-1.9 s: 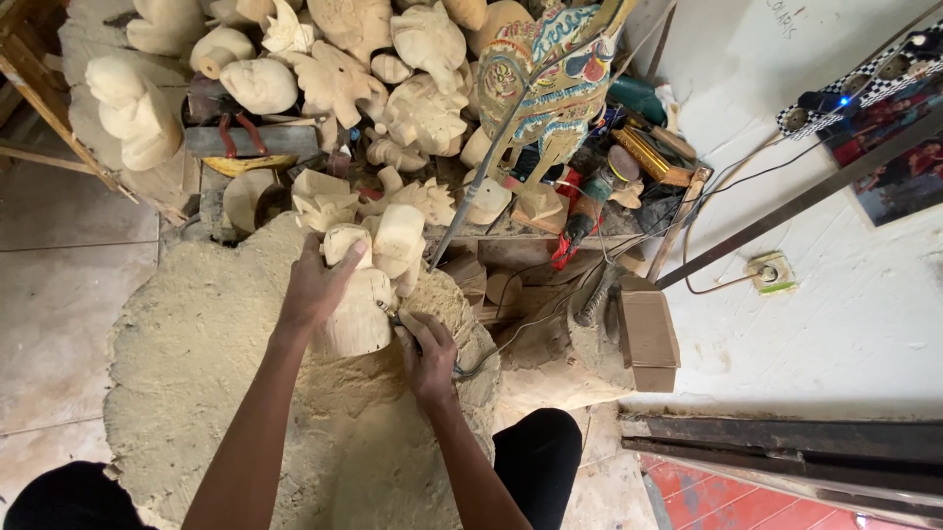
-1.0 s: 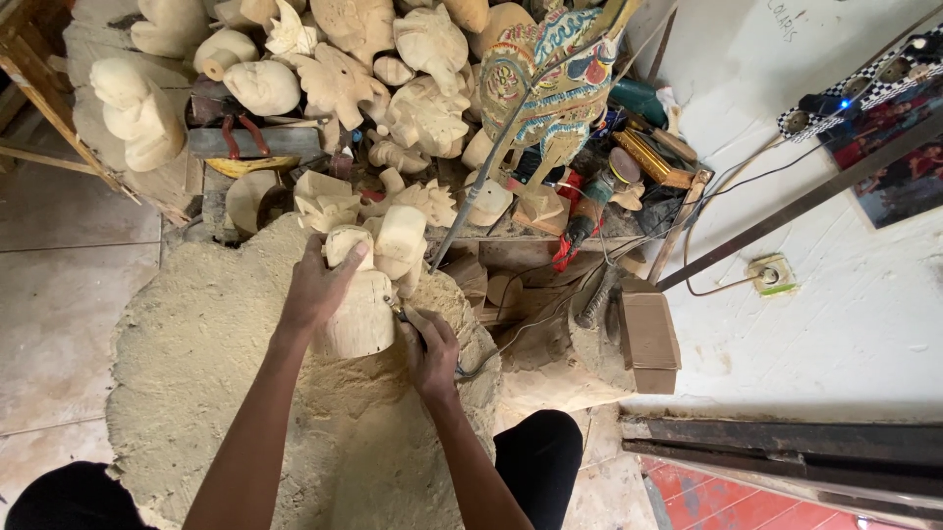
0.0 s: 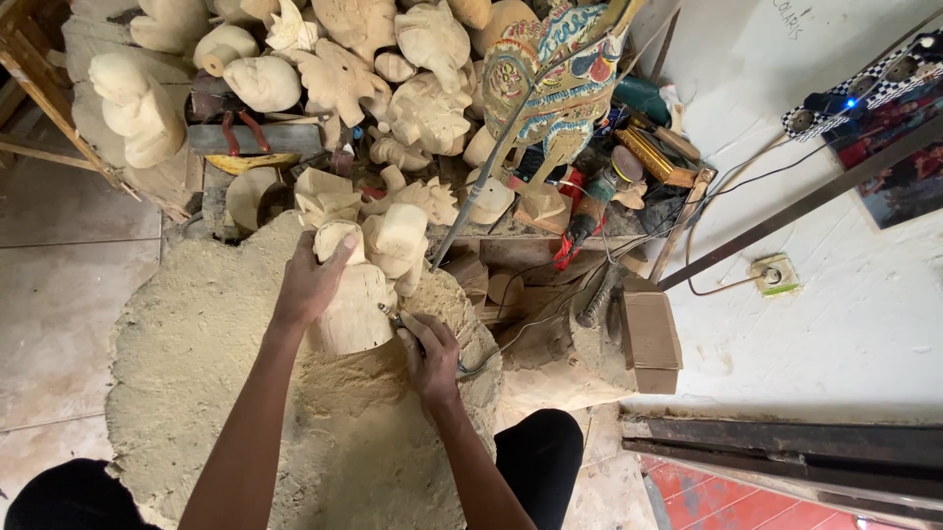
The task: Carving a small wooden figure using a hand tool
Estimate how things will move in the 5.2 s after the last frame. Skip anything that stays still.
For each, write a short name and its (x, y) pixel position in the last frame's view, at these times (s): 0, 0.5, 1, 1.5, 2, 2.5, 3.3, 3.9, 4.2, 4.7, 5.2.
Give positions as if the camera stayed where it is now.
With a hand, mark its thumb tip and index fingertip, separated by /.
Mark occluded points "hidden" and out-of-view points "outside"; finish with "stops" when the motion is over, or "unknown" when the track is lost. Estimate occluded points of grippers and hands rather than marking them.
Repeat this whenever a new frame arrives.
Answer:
pale wooden figure with pencil marks: (352, 290) (358, 295) (366, 300) (368, 304) (372, 310) (369, 305) stops
corded rotary carving tool: (405, 328) (412, 323) stops
left hand: (357, 233)/(336, 242) (365, 249)/(340, 246) (379, 256)/(344, 245) (382, 264)/(346, 247) (390, 274)/(350, 254) (384, 267)/(348, 251) (379, 260)/(343, 245) stops
right hand: (400, 327)/(399, 314) (404, 322)/(404, 309) (410, 318)/(412, 305) (413, 316)/(414, 303) (413, 313)/(415, 301) (414, 317)/(415, 304) stops

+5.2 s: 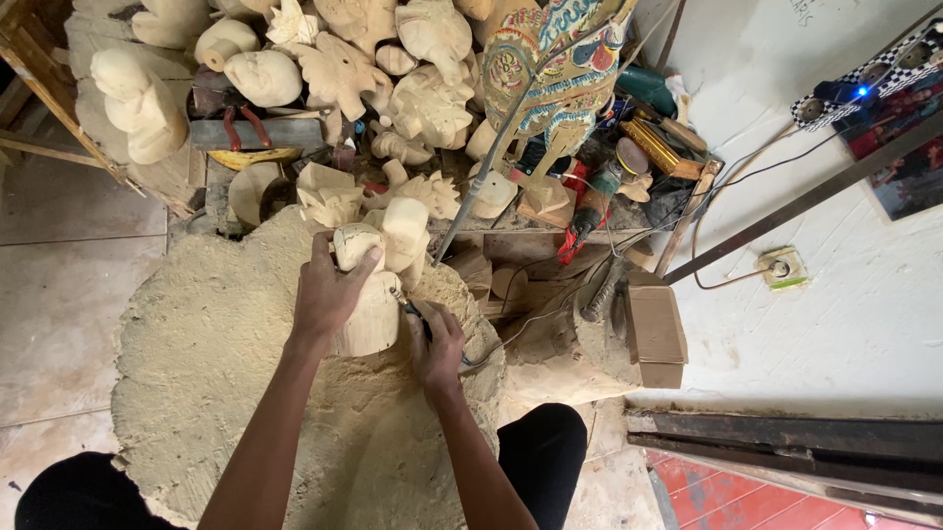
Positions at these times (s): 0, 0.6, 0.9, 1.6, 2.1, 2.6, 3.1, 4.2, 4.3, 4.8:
left hand: (379, 251)/(343, 239) (377, 242)/(343, 236) (370, 239)/(338, 238) (373, 237)/(340, 236) (373, 237)/(343, 236) (375, 238)/(344, 238) (371, 238)/(341, 239) (359, 255)/(336, 244) (361, 255)/(339, 245) (372, 257)/(351, 242)

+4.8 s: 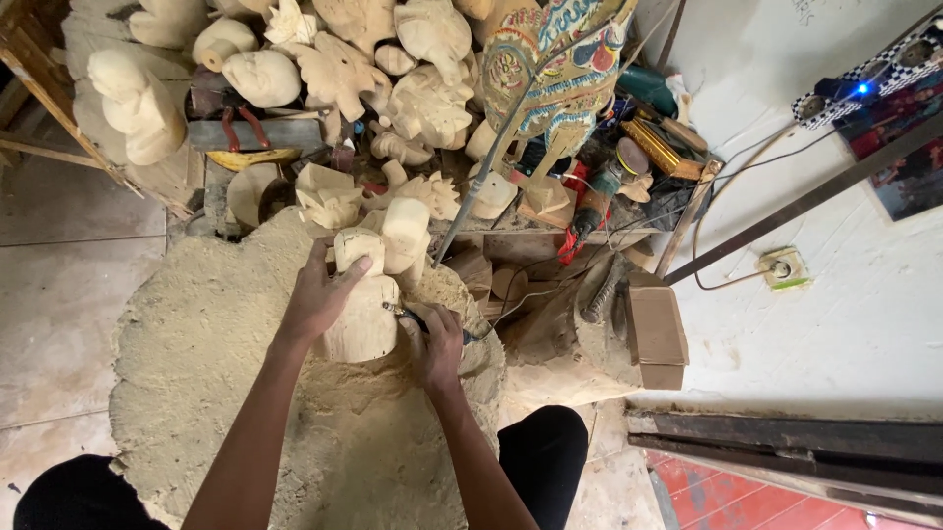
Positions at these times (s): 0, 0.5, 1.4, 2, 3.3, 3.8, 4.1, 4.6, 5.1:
corded rotary carving tool: (417, 318) (417, 329) (418, 316) (419, 319) (423, 340) (422, 330) (421, 345) (416, 316) (411, 316)
right hand: (403, 317)/(406, 308) (402, 327)/(404, 318) (398, 316)/(406, 308) (397, 320)/(405, 314) (406, 339)/(405, 332) (404, 329)/(410, 316) (398, 348)/(401, 334) (399, 319)/(404, 310) (399, 319)/(405, 316)

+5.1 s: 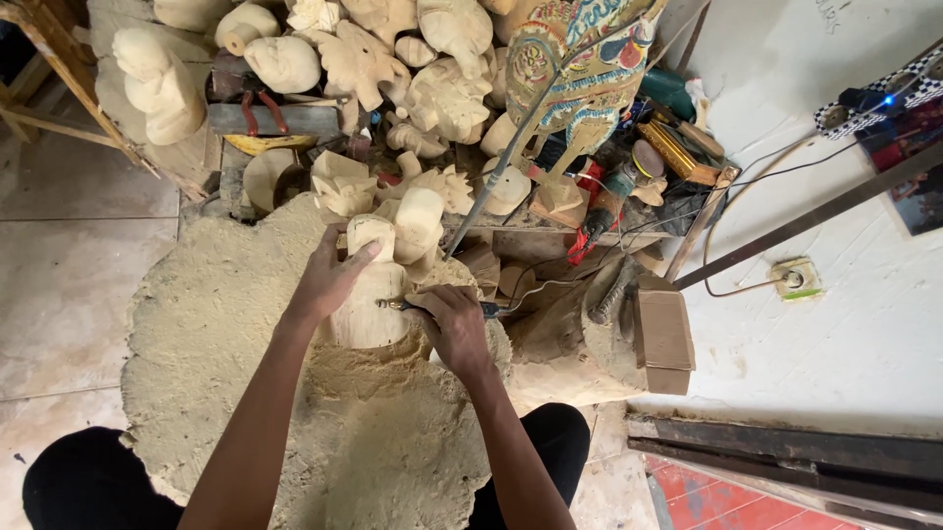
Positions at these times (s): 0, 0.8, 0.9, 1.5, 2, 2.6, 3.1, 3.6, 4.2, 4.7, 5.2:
corded rotary carving tool: (421, 306) (417, 334) (419, 340) (418, 341) (420, 323) (422, 317) (429, 311) (433, 310) (434, 305) (432, 311) (417, 322)
left hand: (379, 244)/(359, 233) (385, 245)/(366, 235) (384, 246)/(364, 235) (386, 233)/(360, 225) (387, 243)/(364, 234) (379, 250)/(356, 233) (381, 251)/(360, 234) (387, 254)/(362, 236) (387, 260)/(362, 238) (381, 258)/(355, 239) (349, 248)/(322, 240)
right hand: (409, 309)/(415, 306) (404, 339)/(408, 332) (402, 346)/(412, 340) (398, 342)/(406, 334) (405, 319)/(410, 313) (411, 315)/(414, 309) (419, 308)/(420, 302) (414, 308)/(421, 301) (418, 299)/(425, 295) (411, 303)/(419, 299) (399, 319)/(406, 311)

